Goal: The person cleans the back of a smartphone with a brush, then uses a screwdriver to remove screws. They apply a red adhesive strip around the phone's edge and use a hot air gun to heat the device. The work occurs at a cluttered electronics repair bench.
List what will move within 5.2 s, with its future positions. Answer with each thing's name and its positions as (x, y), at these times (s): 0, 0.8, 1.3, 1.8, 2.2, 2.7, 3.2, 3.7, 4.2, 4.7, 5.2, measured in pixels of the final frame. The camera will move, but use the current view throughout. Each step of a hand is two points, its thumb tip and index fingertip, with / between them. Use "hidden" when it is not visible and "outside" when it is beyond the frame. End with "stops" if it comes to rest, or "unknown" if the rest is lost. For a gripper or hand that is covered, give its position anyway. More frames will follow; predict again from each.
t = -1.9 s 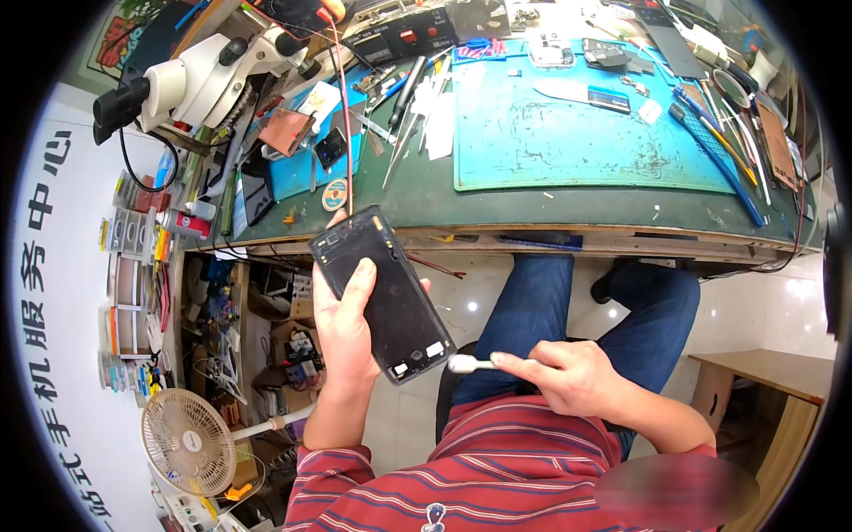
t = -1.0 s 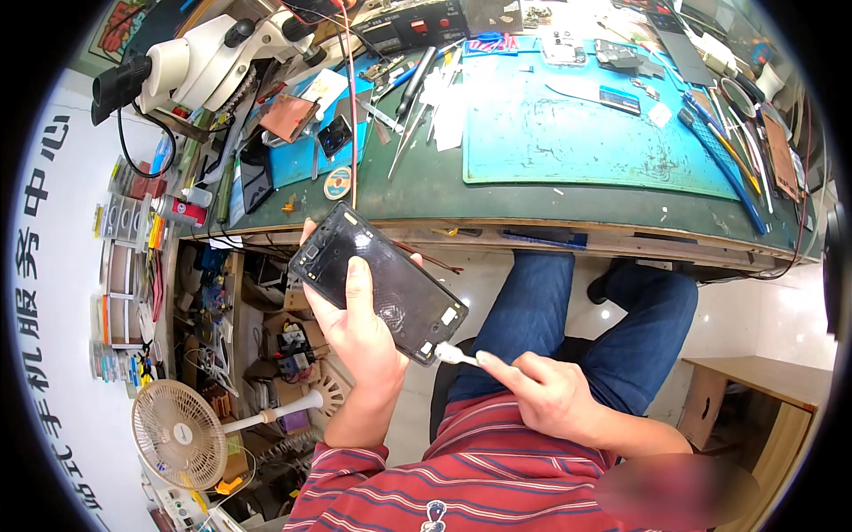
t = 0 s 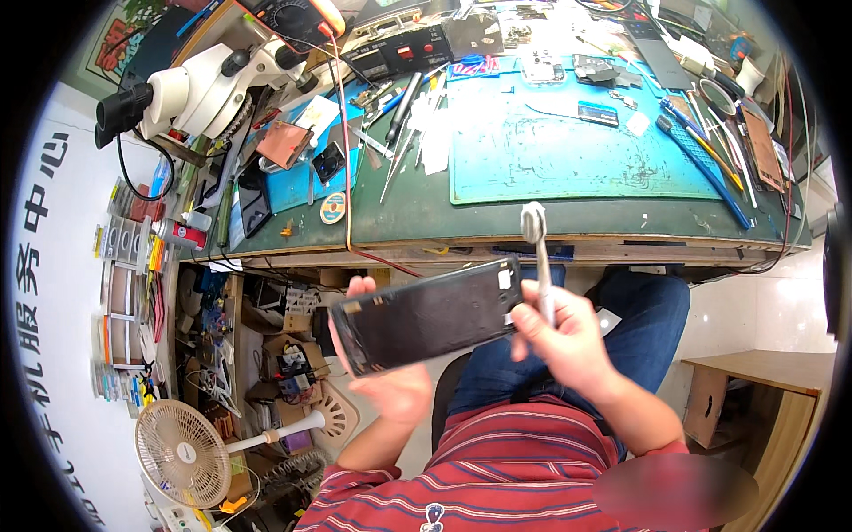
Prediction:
black smartphone frame: (426, 317) (443, 351) (444, 358) (443, 360) (445, 365) (440, 350) (431, 330) (407, 307) (408, 304) (419, 310) (421, 321)
white toothbrush: (543, 273) (538, 319) (539, 326) (536, 317) (553, 306) (523, 374) (524, 371) (518, 378) (513, 387) (520, 344) (527, 337)
left hand: (345, 387)/(328, 298) (437, 341)/(441, 318) (438, 352)/(442, 324) (434, 355)/(439, 324) (440, 361)/(445, 331) (436, 342)/(440, 310) (424, 318)/(428, 295) (397, 302)/(394, 281) (401, 302)/(394, 278) (412, 309)/(394, 278) (415, 316)/(383, 267)
right hand: (514, 310)/(505, 303) (560, 333)/(526, 310) (563, 335)/(525, 314) (560, 330)/(525, 311) (576, 318)/(547, 297) (546, 382)/(504, 370) (540, 380)/(506, 367) (530, 393)/(498, 373) (527, 402)/(497, 383) (494, 377)/(490, 347) (502, 361)/(486, 352)

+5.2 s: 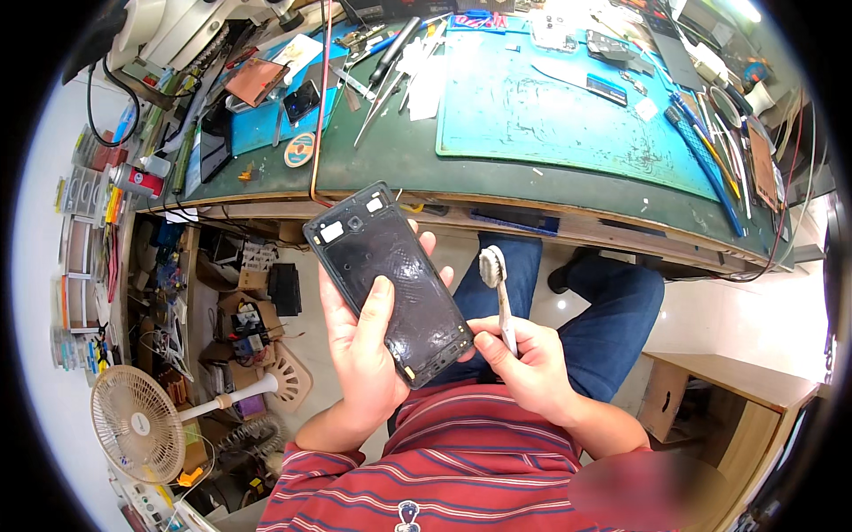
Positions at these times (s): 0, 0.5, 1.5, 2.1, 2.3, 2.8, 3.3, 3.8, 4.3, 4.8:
black smartphone frame: (391, 285) (395, 278) (418, 324) (532, 117) (544, 126) (553, 145) stops
white toothbrush: (506, 313) (499, 305) (700, 198) (721, 121) stops
left hand: (385, 278)/(352, 218) (387, 268)/(367, 211) (415, 301)/(423, 263) (489, 122)/(489, 102) (517, 133)/(519, 119) (469, 177)/(496, 204) (499, 194)/(487, 78) (459, 151)/(428, 77) (431, 166)/(441, 133) (453, 178)/(465, 145)
right hand: (476, 337)/(458, 325) (472, 335)/(460, 329) (689, 238)/(696, 193) (711, 162)/(711, 149) (718, 165)/(719, 155) (713, 173)/(719, 171) (707, 195)/(710, 170) (725, 193)/(727, 179) stops

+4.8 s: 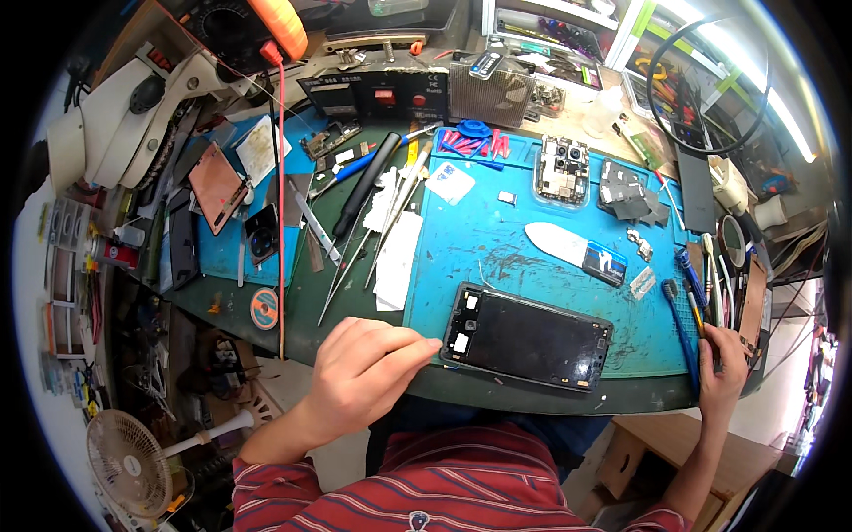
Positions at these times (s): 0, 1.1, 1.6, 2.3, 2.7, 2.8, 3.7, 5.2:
left hand: (421, 358)/(435, 341) (366, 334)/(362, 337) (336, 340)/(355, 335) (342, 334)/(350, 310) (434, 384)/(435, 351) (441, 388)/(440, 353) (430, 385)/(438, 359) (480, 375)/(479, 309)
right hand: (707, 344)/(710, 329) (697, 356)/(707, 344) (729, 337)/(736, 321) (716, 306)/(723, 306) (750, 314)/(750, 303) (727, 327)/(726, 313) (516, 376)/(495, 347) (688, 318)/(693, 298)

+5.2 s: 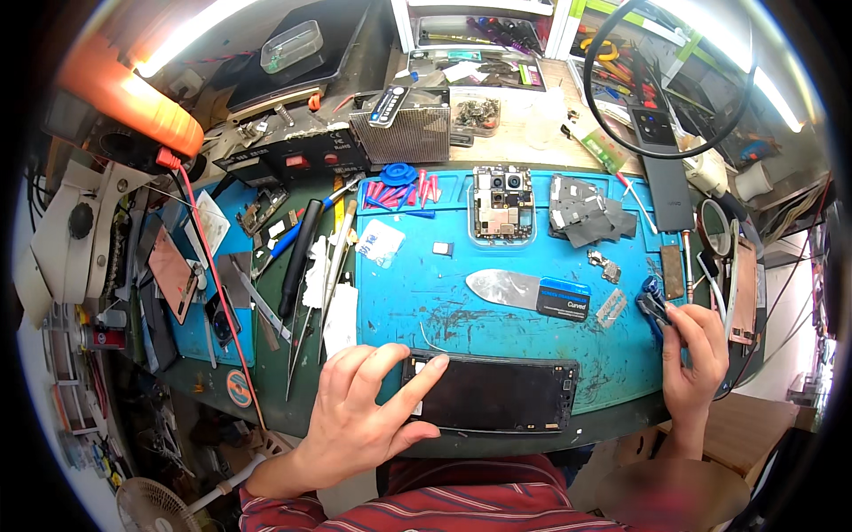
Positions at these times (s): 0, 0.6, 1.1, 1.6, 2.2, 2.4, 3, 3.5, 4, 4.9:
green electric screwdriver-style tool: hidden hidden (110, 364) (129, 340) (561, 491) (624, 425) (568, 437) (550, 437) (538, 442) (530, 444)
left hand: (443, 429)/(433, 365) (444, 433)/(429, 355) (250, 397)/(227, 381) (139, 355)/(126, 345) (494, 488)/(494, 471) (445, 435)/(397, 377) (460, 439)/(389, 426) (463, 439)/(393, 433) (463, 439)/(391, 434) (466, 438)/(393, 422)
right hand: (669, 328)/(671, 308) (696, 299)/(698, 278) (725, 320)/(725, 292) (676, 385)/(712, 339) (512, 486)/(520, 439) (604, 445)/(624, 395) (593, 452)/(586, 429) (581, 456)/(571, 434) (574, 454)/(554, 436) (553, 456)/(547, 434)

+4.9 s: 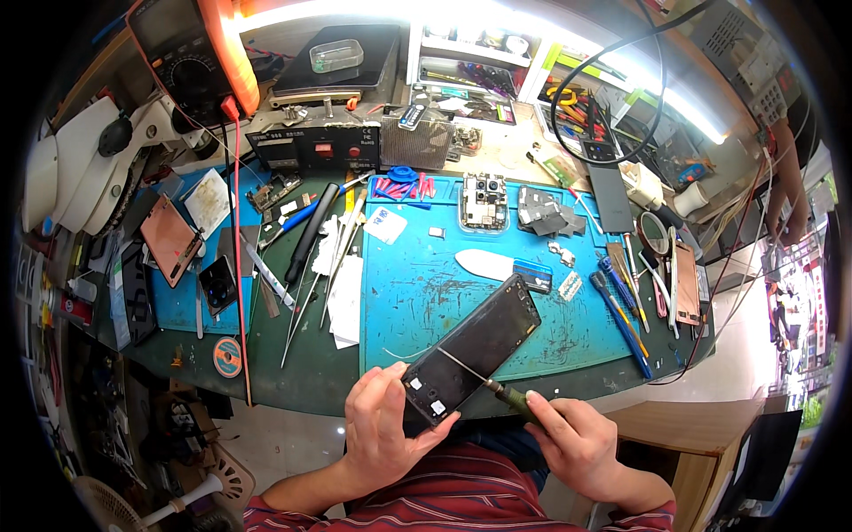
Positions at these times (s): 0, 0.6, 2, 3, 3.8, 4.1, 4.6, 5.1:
white toothbrush: (663, 290) (663, 290) (663, 290) (663, 290) (663, 290) (663, 290) (660, 286) (673, 267)
green electric screwdriver-style tool: (516, 400) (507, 407) (498, 412) (500, 412) (130, 346) (110, 281) hidden hidden
left hand: (450, 413)/(396, 374) (447, 414)/(402, 370) (442, 412)/(393, 372) (443, 411)/(393, 366) (134, 353)/(131, 336) (110, 293)/(99, 281) (238, 415)/(198, 372) (436, 420)/(384, 353)
right hand: (533, 429)/(528, 396) (533, 437)/(525, 407) (526, 442)/(516, 413) (522, 438)/(517, 406) (494, 435)/(495, 404) (643, 331)/(652, 312) (657, 311)/(663, 304) (674, 283)/(682, 279)

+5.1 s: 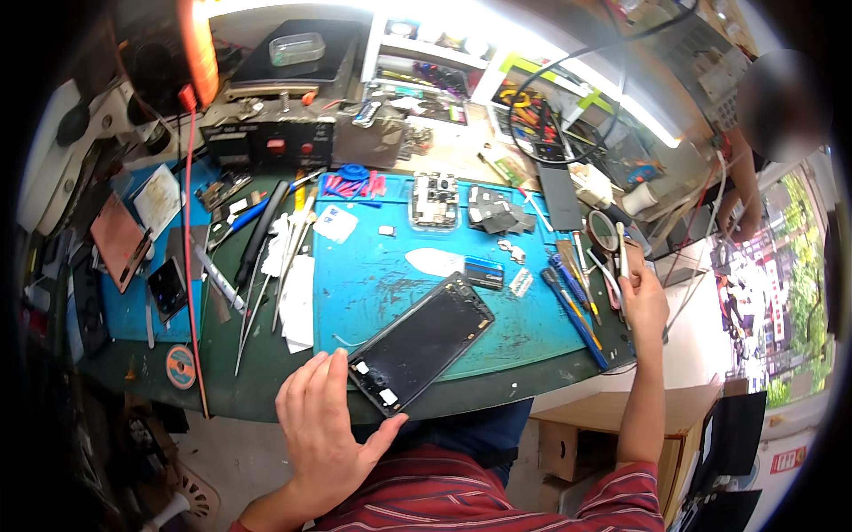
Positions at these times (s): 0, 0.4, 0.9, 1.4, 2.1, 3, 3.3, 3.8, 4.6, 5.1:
white toothbrush: (623, 263) (591, 292) (447, 381) (443, 357) (530, 296) (515, 318) (554, 281) (610, 279) (628, 301) (628, 301)
green electric screwdriver-style tool: hidden hidden hidden hidden hidden hidden hidden (45, 322) (75, 424) (468, 465)
left hand: (397, 421)/(340, 356) (401, 418)/(371, 374) (397, 417)/(394, 381) (392, 418)/(390, 380) (389, 420)/(382, 383) (403, 434)/(368, 361) (401, 413)/(393, 343) (334, 374)/(316, 326) (86, 414)/(68, 398) (474, 486)/(466, 431)
right hand: (624, 278)/(632, 275) (613, 320)/(605, 288) (501, 395)/(460, 365) (503, 374)/(462, 342) (552, 343)/(535, 302) (538, 351)/(520, 323) (572, 325)/(563, 288) (622, 300)/(626, 281) (582, 364)/(586, 337) (442, 472)/(450, 432)

